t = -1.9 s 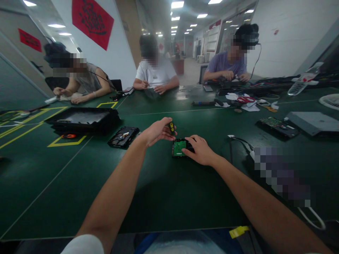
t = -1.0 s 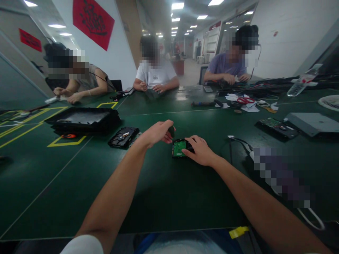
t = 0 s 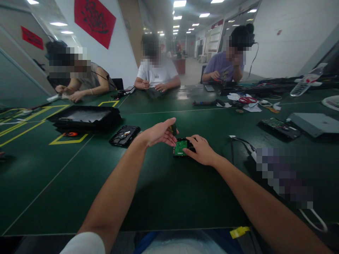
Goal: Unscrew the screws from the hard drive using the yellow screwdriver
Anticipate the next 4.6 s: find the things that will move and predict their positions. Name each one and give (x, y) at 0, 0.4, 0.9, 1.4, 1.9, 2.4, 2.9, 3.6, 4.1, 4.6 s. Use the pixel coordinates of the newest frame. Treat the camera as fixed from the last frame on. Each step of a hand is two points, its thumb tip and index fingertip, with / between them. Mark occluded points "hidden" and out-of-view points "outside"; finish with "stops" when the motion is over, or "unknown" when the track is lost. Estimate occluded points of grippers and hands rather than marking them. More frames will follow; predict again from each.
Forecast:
left hand: (176, 118)/(178, 133) (176, 116)/(180, 134) (177, 118)/(181, 125) (182, 120)/(173, 127) (179, 118)/(181, 119) (181, 119)/(180, 121) (178, 119)/(180, 121) (182, 122)/(180, 124) (179, 120)/(178, 123) (181, 119)/(184, 124)

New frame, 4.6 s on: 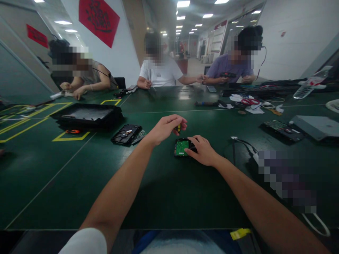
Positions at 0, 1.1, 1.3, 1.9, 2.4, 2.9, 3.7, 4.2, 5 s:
yellow and black screwdriver: (179, 129) (177, 130) (176, 129) (177, 130) (176, 130) (175, 128) (177, 126) (159, 107) (158, 135)
left hand: (184, 119)/(187, 124) (185, 121)/(180, 124) (184, 121)/(183, 124) (183, 119)/(177, 123) (182, 122)/(176, 125) (177, 119)/(181, 126) (183, 119)/(178, 122) (163, 108)/(165, 106) (180, 128)/(177, 129)
right hand: (186, 150)/(187, 138) (186, 150)/(186, 138) (186, 150)/(187, 138) (186, 150)/(187, 138) (186, 150)/(187, 138) (186, 150)/(187, 138) (186, 150)/(186, 138) (186, 149)/(187, 138) (212, 143)/(220, 134)

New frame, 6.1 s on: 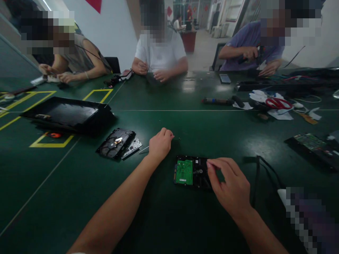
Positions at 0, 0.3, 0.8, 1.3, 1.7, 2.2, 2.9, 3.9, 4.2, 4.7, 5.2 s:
yellow and black screwdriver: (147, 148) (148, 150) (158, 152) (194, 171) (176, 175) (156, 180) (138, 184) stops
left hand: (173, 136)/(171, 136) (175, 139)/(174, 140) (193, 146)/(191, 145) (209, 173)/(207, 177) (205, 169)/(207, 175) (203, 170)/(208, 172) (179, 161)/(181, 157) (183, 192)/(182, 167) (182, 190)/(181, 169) stops
right hand: (210, 163)/(208, 160) (213, 165)/(211, 162) (210, 169)/(209, 167) (211, 178)/(210, 175) (209, 176)/(205, 174) (209, 172)/(205, 167) (207, 172)/(203, 169) (192, 174)/(190, 175) (197, 172)/(193, 172) (193, 175)/(190, 173) (194, 174)/(190, 173)

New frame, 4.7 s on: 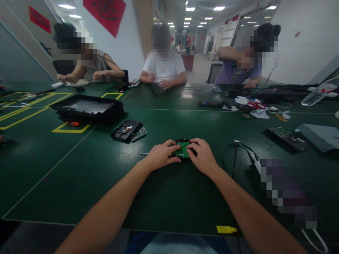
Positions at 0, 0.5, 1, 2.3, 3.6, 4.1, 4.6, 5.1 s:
yellow and black screwdriver: (147, 154) (147, 155) (147, 155) (147, 155) (190, 153) (203, 137) (217, 130) (211, 130)
black hard drive with green circuit board: (185, 149) (185, 150) (184, 149) (188, 149) (194, 146) (191, 150) stops
left hand: (180, 160)/(180, 147) (180, 159)/(180, 147) (180, 159)/(181, 147) (180, 159)/(180, 147) (180, 153)/(191, 140) (183, 155)/(178, 132) (183, 163)/(184, 139) (188, 160)/(184, 136)
right hand: (190, 149)/(187, 149) (190, 149)/(188, 149) (190, 149)/(187, 149) (189, 149)/(194, 140) (184, 153)/(184, 149) (206, 139)/(209, 132) (212, 133)/(220, 124) (203, 134)/(212, 121)

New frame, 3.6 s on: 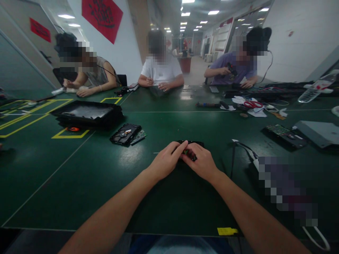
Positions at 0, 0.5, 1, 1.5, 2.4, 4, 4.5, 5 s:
yellow and black screwdriver: (188, 153) (200, 137) (213, 130) (208, 130) (205, 135) (220, 131) stops
left hand: (178, 154)/(188, 141) (181, 156)/(176, 133) (182, 164)/(183, 140) (186, 161)/(182, 137) (180, 161)/(184, 147) (199, 203)/(224, 199) unknown
right hand: (182, 154)/(182, 150) (203, 139)/(206, 132) (208, 133)/(216, 124) (200, 134)/(208, 121) (198, 139)/(206, 126) (213, 131)/(225, 121) stops

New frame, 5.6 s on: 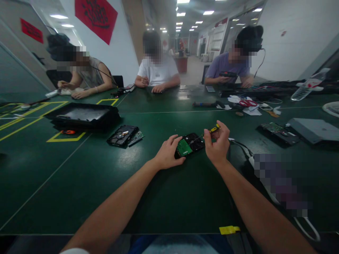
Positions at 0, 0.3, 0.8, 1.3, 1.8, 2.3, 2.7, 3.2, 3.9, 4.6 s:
yellow and black screwdriver: (212, 131) (212, 131) (211, 132) (208, 135) (202, 144) (208, 133) (207, 131) (203, 131) stops
left hand: (184, 159)/(183, 137) (187, 158)/(181, 138) (179, 148)/(181, 143) (174, 150)/(181, 141) (176, 153)/(181, 139) (177, 160)/(186, 144) (187, 162)/(189, 151) (188, 158)/(189, 151) stops
right hand: (206, 131)/(217, 121) (206, 131)/(217, 121) (205, 132)/(216, 121) (205, 132)/(207, 123) (198, 139)/(196, 134) (204, 131)/(209, 123) (201, 134)/(210, 119) (196, 136)/(204, 122) (196, 135)/(203, 122) (195, 137)/(200, 121)

